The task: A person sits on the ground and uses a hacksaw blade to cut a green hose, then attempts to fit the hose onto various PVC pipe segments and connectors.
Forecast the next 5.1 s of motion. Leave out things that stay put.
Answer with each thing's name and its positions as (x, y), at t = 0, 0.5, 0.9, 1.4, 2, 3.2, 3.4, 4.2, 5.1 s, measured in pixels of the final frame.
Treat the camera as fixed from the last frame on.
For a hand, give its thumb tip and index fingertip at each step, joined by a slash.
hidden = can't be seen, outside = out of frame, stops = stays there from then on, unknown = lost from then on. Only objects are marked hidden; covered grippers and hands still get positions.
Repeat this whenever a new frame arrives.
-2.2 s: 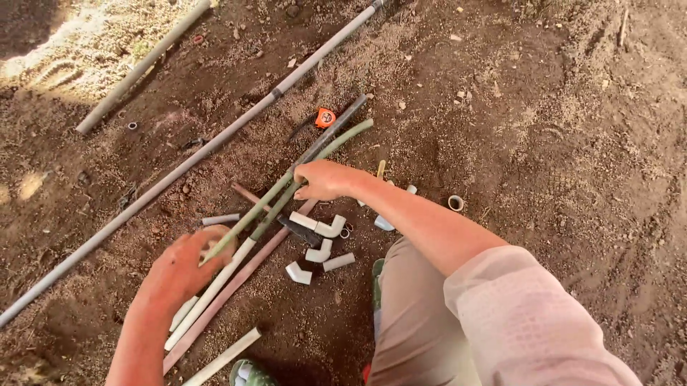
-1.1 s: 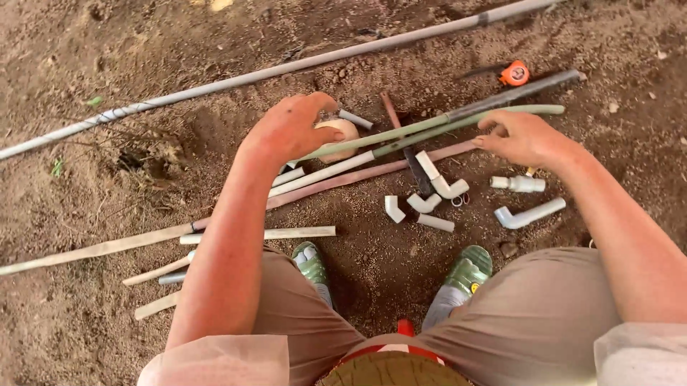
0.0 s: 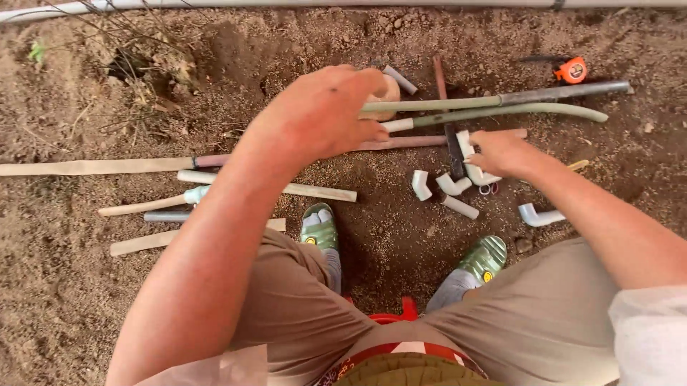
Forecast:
hacksaw blade with black taped handle: (448, 120) (448, 120) (448, 120) (448, 120) (448, 120) (448, 120) (448, 120) (448, 117) (456, 97)
green hose joined to white pipe: (427, 121) (427, 121) (427, 121) (427, 121) (427, 121) (427, 121) (427, 121) (427, 121) (423, 94)
straight white PVC pipe: (290, 189) (290, 189) (290, 189) (250, 181) (281, 183) (296, 169) (289, 174) stops
left hand: (384, 132)/(380, 90) (395, 123)/(393, 84) (400, 115)/(396, 71) (437, 116)/(432, 87) (471, 77)/(471, 81) (394, 107)/(388, 73) (397, 112)/(393, 81) (393, 116)/(386, 82) (395, 108)/(393, 81)
right hand: (470, 159)/(473, 144) (418, 178)/(422, 169) (417, 182)/(421, 166) (309, 186)/(304, 167) (306, 198)/(301, 175) (370, 172)/(379, 164) (421, 154)/(430, 147) (436, 160)/(449, 160) (441, 97)/(442, 117)

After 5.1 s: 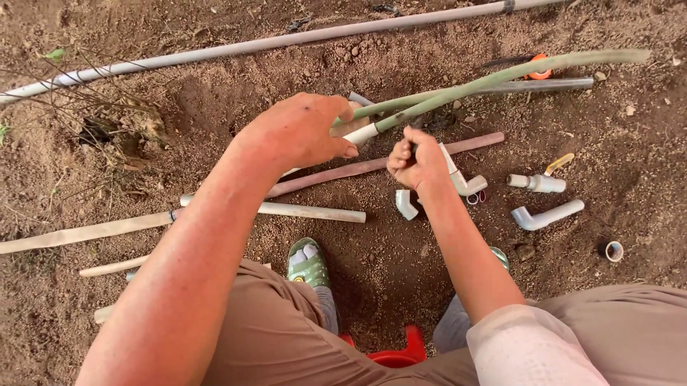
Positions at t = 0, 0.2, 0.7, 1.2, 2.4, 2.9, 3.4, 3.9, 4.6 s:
hacksaw blade with black taped handle: (414, 127) (444, 112) (509, 162) stops
long pink and beige hose: (349, 170) (349, 170) (349, 170) (348, 169) (334, 117) (398, 100) (388, 114) (394, 108) (406, 85)
green hose joined to white pipe: (391, 121) (389, 142) stops
left hand: (349, 151)/(345, 123) (352, 151)/(345, 122) (353, 158)/(343, 124) (350, 157)/(340, 128) (384, 139)/(379, 93) (347, 159)/(343, 135) (334, 171)/(331, 140) (333, 164)/(328, 138) (326, 171)/(312, 143)
right hand: (407, 124)/(411, 143) (438, 96)/(432, 117) (492, 155)/(476, 165) (380, 153)/(387, 154) (413, 113)/(409, 101) (540, 41)/(529, 29) (640, 31)/(611, 61) (673, 14)/(634, 23) (561, 19)/(544, 44)

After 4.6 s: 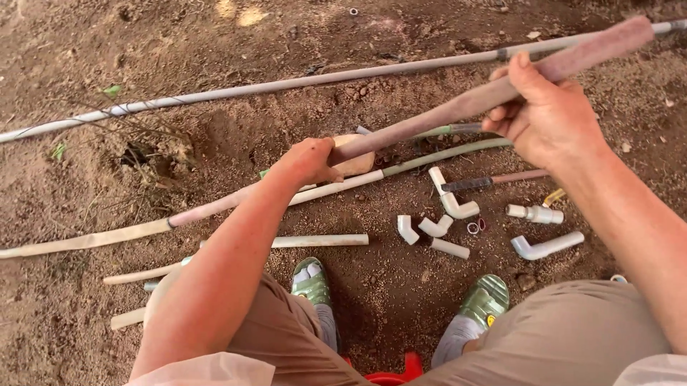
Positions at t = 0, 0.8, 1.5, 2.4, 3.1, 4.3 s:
long pink and beige hose: (413, 127) (372, 157) (339, 156) (380, 151) (440, 152) (440, 150)
left hand: (339, 183)/(329, 160) (345, 182)/(330, 171) (358, 176)/(347, 161) (348, 178)/(343, 163) (379, 182)/(373, 158) (372, 168)/(366, 161)
right hand: (512, 56)/(502, 72) (420, 168)/(409, 139) (420, 160)/(408, 135) (496, 115)/(494, 121) (492, 149)/(494, 135) (470, 140)/(477, 137)

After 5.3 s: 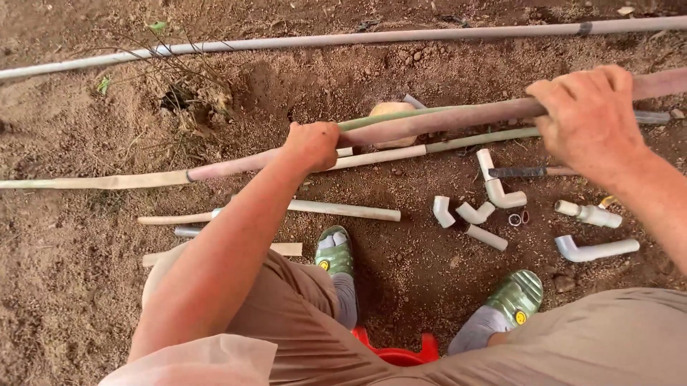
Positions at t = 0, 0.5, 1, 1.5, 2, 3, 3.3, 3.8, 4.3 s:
long pink and beige hose: (419, 124) (436, 138) (425, 111) (446, 116) (493, 107) (470, 137) (461, 132) (448, 117) (375, 91)
left hand: (330, 152)/(331, 144) (370, 146)/(370, 139) (304, 164)/(307, 147) (355, 131)/(354, 118) (352, 153)/(349, 127) (372, 169)/(368, 146) (362, 166)/(362, 145) (354, 151)/(351, 138) (253, 134)/(246, 139)
right hand: (532, 107)/(527, 93) (485, 138)/(482, 119) (527, 89)/(536, 88) (499, 119)/(495, 103) (555, 95)/(530, 85) (566, 182)/(566, 151) (600, 168)/(615, 141) unknown

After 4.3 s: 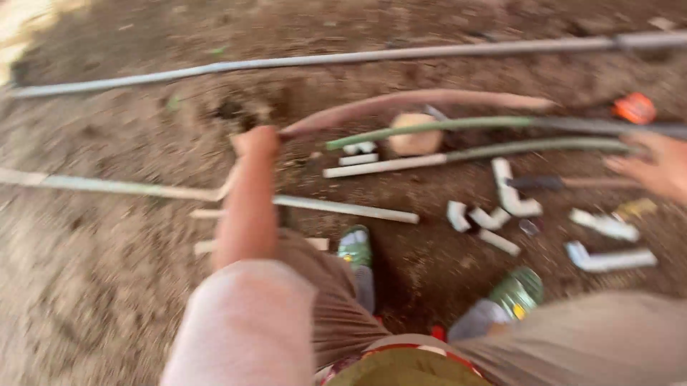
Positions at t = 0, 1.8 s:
long pink and beige hose: (392, 101) (470, 156)
left hand: (275, 142)/(269, 146) (355, 183)/(367, 165)
right hand: (614, 165)/(628, 141) (595, 114)/(594, 113)

